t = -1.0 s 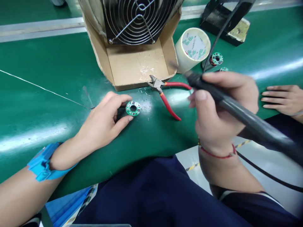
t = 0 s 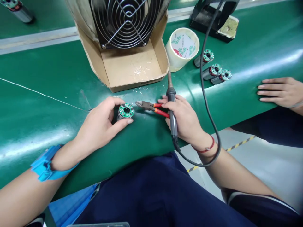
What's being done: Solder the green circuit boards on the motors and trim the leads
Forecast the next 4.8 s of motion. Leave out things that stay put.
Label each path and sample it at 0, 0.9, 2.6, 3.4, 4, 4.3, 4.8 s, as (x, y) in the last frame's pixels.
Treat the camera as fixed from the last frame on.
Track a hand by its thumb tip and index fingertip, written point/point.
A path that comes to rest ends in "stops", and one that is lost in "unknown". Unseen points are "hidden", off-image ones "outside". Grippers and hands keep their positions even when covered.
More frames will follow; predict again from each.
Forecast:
soldering iron: (172, 113) (170, 87) (198, 108) (168, 110) (156, 116) (146, 112) (135, 124)
red-handled cutters: (156, 108) (152, 87) (157, 88) stops
solder wire: (43, 94) (43, 94) (43, 94) (43, 94) (43, 94) (43, 94) (16, 104)
motor with green circuit board: (125, 112) (50, 54) outside outside outside outside hidden
motor with green circuit board: hidden hidden (101, 117) (136, 128) (135, 127) (131, 115) (131, 110)
left hand: (127, 118)/(123, 106) (68, 62)/(51, 48) (108, 124)/(108, 108) (143, 136)/(144, 124) (142, 134)/(141, 118) (127, 119)/(128, 109) (119, 126)/(114, 83)
right hand: (169, 113)/(160, 107) (157, 98)/(158, 83) (182, 109)/(188, 91) (140, 117)/(130, 88) (137, 119)/(126, 103) (124, 122)/(126, 92) (120, 120)/(108, 111)

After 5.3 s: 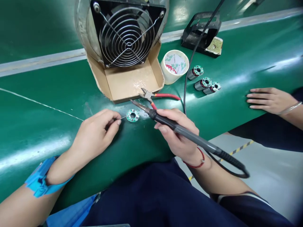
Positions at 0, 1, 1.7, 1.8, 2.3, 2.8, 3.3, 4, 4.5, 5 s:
soldering iron: (182, 131) (196, 133) (205, 124) (199, 127) (193, 126) (210, 113) (174, 101) (171, 115) (169, 100) (182, 107)
red-handled cutters: (156, 98) (156, 98) (156, 98) (156, 98) (156, 98) (156, 98) (156, 101) (154, 122) (153, 99) (157, 97)
solder wire: (47, 105) (65, 109) stops
motor with green circuit board: (133, 116) (132, 115) (132, 117) (132, 117) (132, 116) (132, 117) (131, 118) (131, 120) (87, 90) (69, 35)
left hand: (118, 121)/(120, 121) (127, 121)/(132, 110) (128, 121)/(131, 111) (128, 122)/(131, 111) (127, 122)/(132, 112) (127, 122)/(131, 110) (130, 123)/(130, 111) (129, 125)/(127, 114) (96, 100)/(83, 77) (78, 43)/(67, 33)
right hand: (156, 127)/(155, 115) (159, 129)/(158, 121) (174, 118)/(172, 112) (166, 124)/(164, 118) (161, 124)/(159, 119) (185, 102)/(180, 96) (153, 120)/(161, 95) (164, 122)/(157, 114) (155, 106)/(159, 93) (170, 97)/(169, 82)

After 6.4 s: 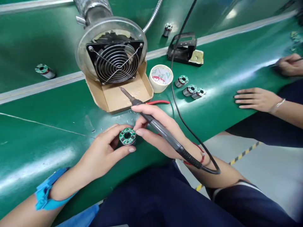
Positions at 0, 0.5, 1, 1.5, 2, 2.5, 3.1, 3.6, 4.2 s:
soldering iron: (159, 126) (149, 125) (145, 129) (139, 127) (157, 136) (171, 144) (177, 139) (170, 119) (166, 108)
red-handled cutters: (154, 103) (154, 103) (154, 103) (154, 103) (154, 103) (154, 103) (154, 103) (154, 103) (147, 113)
solder wire: (45, 124) (45, 124) (45, 124) (45, 124) (64, 105) (71, 107) (67, 124) stops
motor with green circuit board: (127, 137) (129, 141) (128, 140) (126, 130) (125, 125) (125, 125) (125, 125) (125, 125) (124, 127)
left hand: (134, 145)/(134, 132) (135, 149)/(136, 131) (135, 146)/(134, 131) (126, 134)/(126, 125) (110, 127)/(117, 125) (113, 127)/(120, 128) (122, 130)/(126, 120) (122, 130)/(125, 117) (126, 132)/(124, 122)
right hand: (136, 132)/(129, 111) (130, 131)/(118, 112) (129, 132)/(116, 120) (123, 135)/(122, 114) (137, 130)/(128, 119) (147, 140)/(147, 135) (147, 136)/(146, 132) unknown

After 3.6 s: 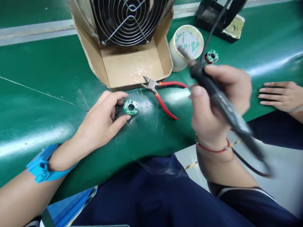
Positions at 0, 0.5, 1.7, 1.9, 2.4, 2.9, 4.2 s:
soldering iron: (191, 105) (182, 92) (175, 93) (185, 94) (188, 80) (186, 65) (174, 116)
red-handled cutters: (160, 90) (159, 95) (157, 87) (163, 83) stops
motor with green circuit board: (130, 108) (128, 109) outside outside outside stops
left hand: (124, 114)/(128, 97) (129, 116)/(127, 104) unknown

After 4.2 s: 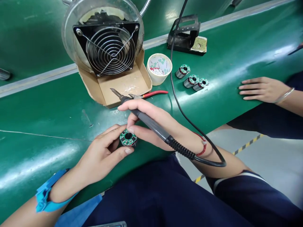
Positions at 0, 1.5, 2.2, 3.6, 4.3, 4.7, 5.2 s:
soldering iron: (149, 122) (147, 123) (130, 122) (175, 138) (184, 112) (162, 104) (164, 112)
red-handled cutters: (147, 96) (147, 96) (147, 96) (147, 96) (147, 96) (144, 102) (149, 115)
motor with green circuit board: (128, 138) (123, 131) (121, 121) (119, 123) (119, 123) (120, 125) (119, 128)
left hand: (133, 147)/(135, 130) (130, 141)/(131, 124) (114, 130)/(111, 115) (120, 129)/(125, 115) (124, 129)/(125, 113) (121, 130)/(128, 116) (124, 131)/(123, 120)
right hand: (130, 127)/(118, 114) (130, 124)/(122, 109) (126, 124)/(113, 114) (144, 137)/(145, 128) (147, 124)/(150, 110) (146, 124)/(152, 95) (158, 120)/(151, 114)

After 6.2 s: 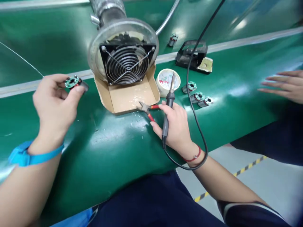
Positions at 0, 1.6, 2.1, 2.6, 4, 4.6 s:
soldering iron: (167, 115) (175, 115) (188, 108) (192, 110) (157, 130) (155, 129)
motor with green circuit board: (173, 41) (173, 41) (173, 41) hidden (139, 145) (138, 143)
right hand: (152, 120)/(156, 107) (166, 113)/(163, 102) (178, 107)/(176, 93) (183, 104)/(183, 91) (138, 134)/(128, 113) (137, 134)/(127, 115)

